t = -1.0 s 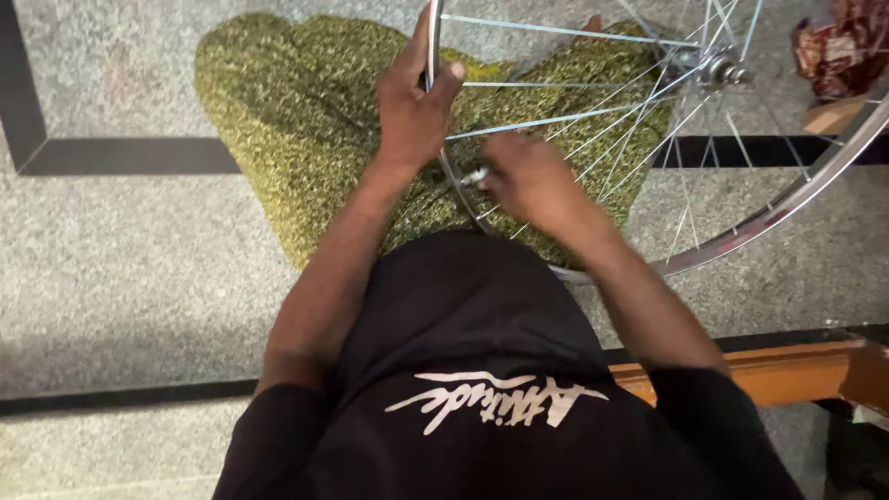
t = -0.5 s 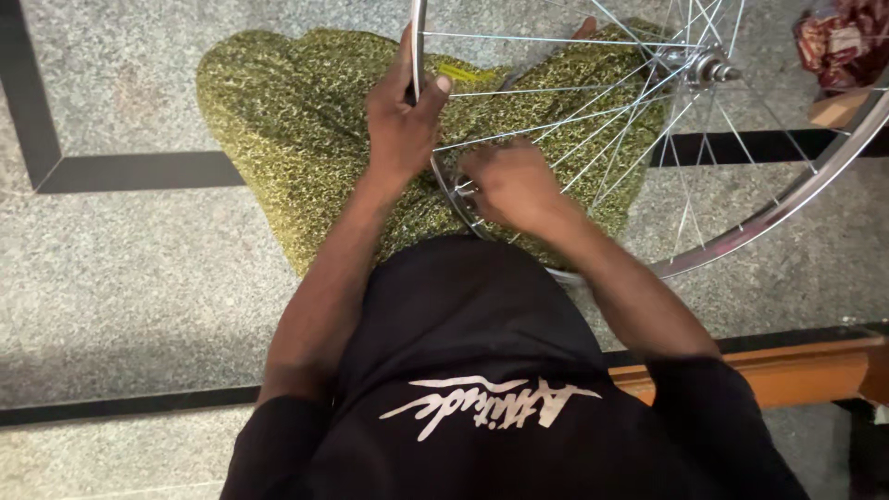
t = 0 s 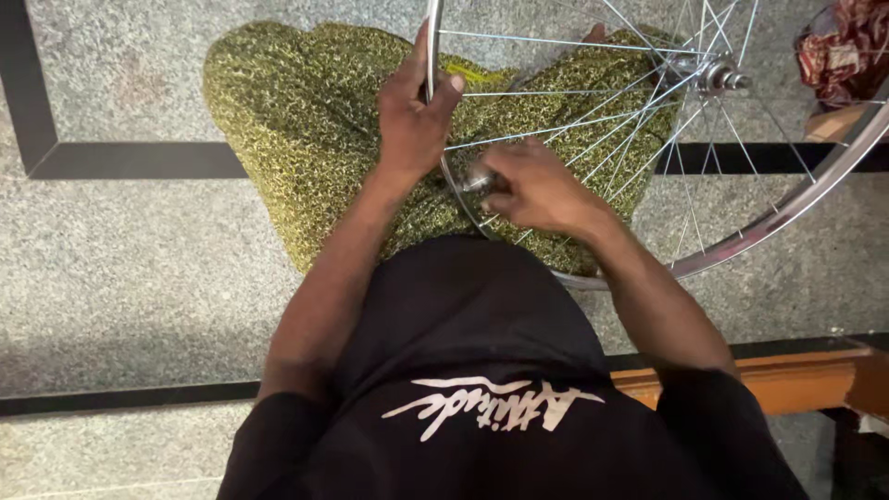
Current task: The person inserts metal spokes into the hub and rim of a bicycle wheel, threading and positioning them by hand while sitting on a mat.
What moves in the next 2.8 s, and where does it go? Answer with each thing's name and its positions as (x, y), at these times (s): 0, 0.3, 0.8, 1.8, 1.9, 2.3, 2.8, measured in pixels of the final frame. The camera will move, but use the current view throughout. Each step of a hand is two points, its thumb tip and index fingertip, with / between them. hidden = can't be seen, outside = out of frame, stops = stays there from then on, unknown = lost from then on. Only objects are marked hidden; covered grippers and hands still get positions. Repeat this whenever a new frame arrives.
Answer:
left hand: (459, 79)/(431, 19) (463, 78)/(433, 15) (461, 81)/(430, 20) (467, 65)/(440, 9) (474, 53)/outside (470, 91)/(440, 26) (474, 78)/(445, 14)
right hand: (487, 201)/(483, 178) (488, 185)/(484, 168) (488, 188)/(479, 171) (489, 188)/(491, 173) (491, 184)/(489, 166) (492, 220)/(494, 205) (499, 213)/(502, 199)

